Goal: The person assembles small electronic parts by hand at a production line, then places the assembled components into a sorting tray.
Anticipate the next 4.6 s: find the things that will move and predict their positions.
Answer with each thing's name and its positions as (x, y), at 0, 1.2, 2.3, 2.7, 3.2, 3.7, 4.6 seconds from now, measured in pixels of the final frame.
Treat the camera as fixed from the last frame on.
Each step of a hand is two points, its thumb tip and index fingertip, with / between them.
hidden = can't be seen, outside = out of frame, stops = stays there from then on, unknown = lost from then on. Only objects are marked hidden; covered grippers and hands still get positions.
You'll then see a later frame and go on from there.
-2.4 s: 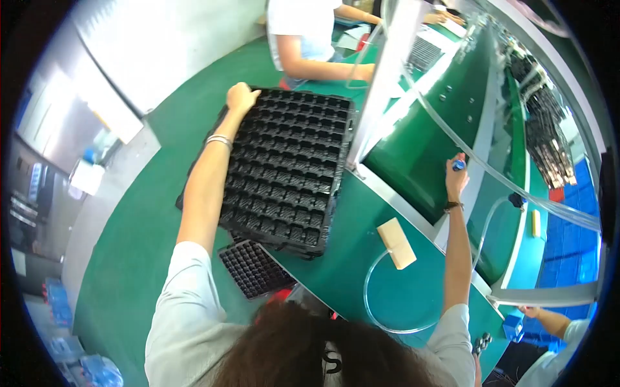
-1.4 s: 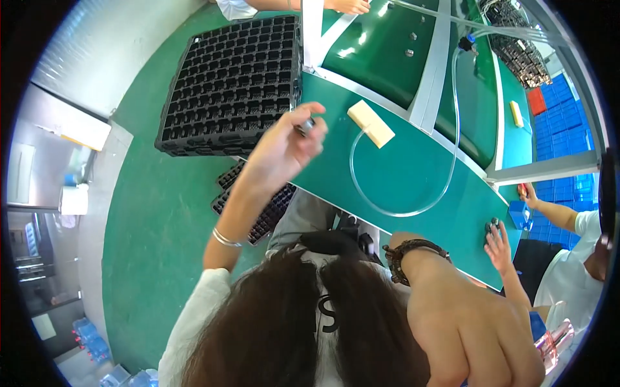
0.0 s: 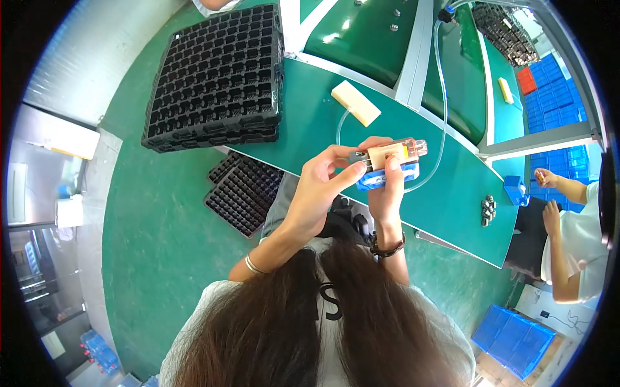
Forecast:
blue and tan handheld tester: (389, 164) (370, 101) (369, 102) (362, 96) (375, 68) (396, 40) (382, 117)
small dark cartridge: (357, 158) hidden hidden hidden hidden hidden (380, 28)
small dark cartridge: hidden (175, 39) (171, 37) (184, 50) (300, 154) (319, 137) (354, 120)
left hand: (361, 165)/(365, 156) (173, 40)/(169, 37) (170, 35)/(165, 42) (173, 50)/(184, 49) (288, 137)/(305, 145) (310, 126)/(327, 131) (348, 125)/(355, 113)
right hand: (391, 159)/(372, 145) (359, 114)/(384, 95) (360, 105)/(373, 96) (352, 101)/(367, 97) (360, 66)/(368, 67) (386, 38)/(392, 41) (395, 103)/(371, 97)

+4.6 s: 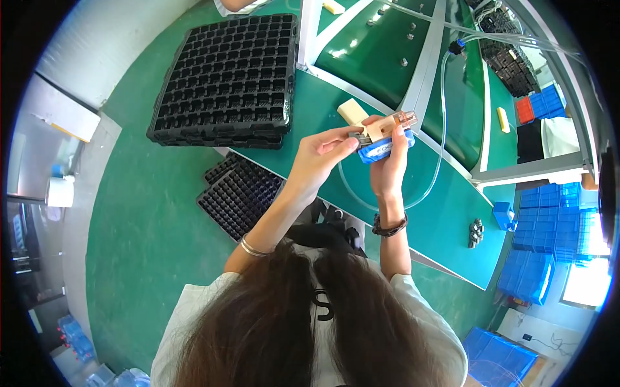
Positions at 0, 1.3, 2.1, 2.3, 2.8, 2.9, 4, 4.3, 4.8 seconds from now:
blue and tan handheld tester: (387, 137) (383, 164) (379, 166) (379, 153) (375, 114) (374, 112) (372, 115) (371, 113) (386, 77)
small dark cartridge: (361, 137) (357, 161) (352, 164) (355, 152) hidden hidden hidden hidden hidden
left hand: (355, 142)/(362, 132) (358, 167)/(358, 154) (355, 167)/(359, 153) (350, 157)/(346, 138) (321, 157)/(331, 152) (316, 157)/(327, 152) (297, 170)/(311, 164) (303, 172)/(315, 166) (293, 156)/(305, 150)
right hand: (401, 126)/(379, 118) (403, 155)/(376, 144) (393, 158)/(369, 149) (391, 143)/(373, 133) (362, 111)/(373, 109) (360, 111)/(373, 106) (359, 116)/(375, 114) (359, 116)/(374, 113) (370, 76)/(379, 81)

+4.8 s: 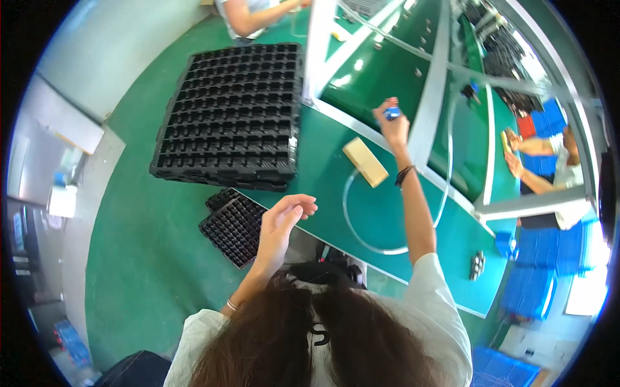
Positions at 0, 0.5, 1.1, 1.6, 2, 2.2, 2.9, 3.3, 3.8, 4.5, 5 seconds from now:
blue and tan handheld tester: (392, 111) (412, 86) (418, 109) (435, 134) (432, 158) (435, 178) (410, 189) (412, 198) (386, 200) (380, 212) (381, 218)
empty black plastic tray: (235, 111) (236, 118) (102, 192) (163, 289) (237, 243) (234, 229) (246, 236) stops
small dark cartridge: hidden hidden hidden hidden hidden hidden hidden (278, 148) (321, 198) (361, 210) (361, 216)
left hand: (300, 208)/(311, 201) (174, 147)/(151, 157) unknown
right hand: (376, 111)/(385, 115) (401, 84)/(410, 82) (405, 100)/(410, 101) (421, 121)/(428, 121) (421, 146)/(422, 148) (424, 167)/(430, 162) (400, 178)/(406, 173) (403, 186)/(407, 180) (405, 187)/(389, 188) (394, 205)/(379, 193) (393, 211)/(379, 199)

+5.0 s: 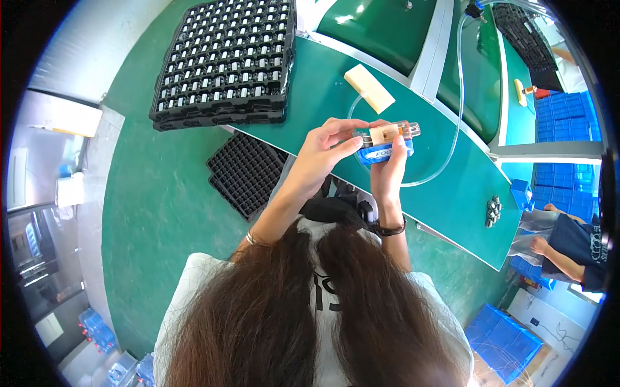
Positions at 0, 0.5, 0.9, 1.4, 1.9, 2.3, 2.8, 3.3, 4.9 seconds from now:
blue and tan handheld tester: (387, 142) (393, 120) (388, 84) (373, 71) stops
small dark cartridge: (364, 139) (370, 116) hidden hidden hidden hidden hidden hidden hidden
left hand: (361, 140)/(366, 128) (349, 129)/(341, 107) unknown
right hand: (401, 134)/(384, 122) (399, 112)/(386, 105) (374, 81)/(383, 79) (461, 113)/(474, 100) outside (453, 297)/(471, 309) (511, 329)/(532, 317) unknown

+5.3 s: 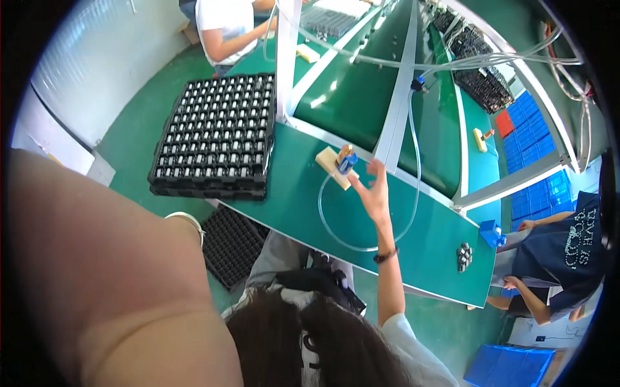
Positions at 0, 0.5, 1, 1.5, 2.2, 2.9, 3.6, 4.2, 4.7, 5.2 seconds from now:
blue and tan handheld tester: (346, 160) (351, 167) (350, 162) (349, 163) (349, 162) (350, 163) (359, 166) (355, 143) (379, 100) (390, 102)
right hand: (354, 177)/(372, 163) (342, 167)/(352, 165) (338, 175)/(360, 152) (337, 167)/(350, 161) (336, 168)/(352, 160) (338, 165)/(351, 161) (345, 167)/(359, 163) (343, 141)/(349, 140) (370, 97)/(380, 97) (378, 95)/(385, 97)

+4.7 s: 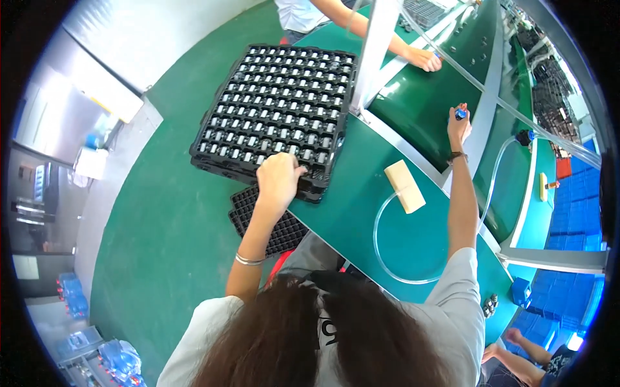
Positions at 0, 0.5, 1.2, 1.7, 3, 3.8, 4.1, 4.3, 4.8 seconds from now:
blue and tan handheld tester: (460, 113) (472, 121) (416, 231) (404, 247) (420, 180) (416, 179) (414, 183) (414, 182) (412, 172)
small dark cartridge: hidden (317, 187) (377, 230) (383, 247) hidden hidden hidden hidden hidden
left hand: (302, 172)/(291, 172) (304, 176)/(309, 180) (371, 219)/(389, 225) (383, 244)/(393, 233) (332, 215)/(346, 205) (271, 142)/(265, 127) (279, 151)/(273, 137) (274, 162)/(269, 147) (273, 171)/(267, 156)
right hand: (451, 107)/(461, 109) (461, 109)/(467, 113) (430, 227)/(420, 210) (421, 239)/(403, 228) (406, 178)/(421, 174) (404, 179)/(416, 172) (397, 187)/(424, 174) (401, 193)/(432, 182) (403, 178)/(417, 179)

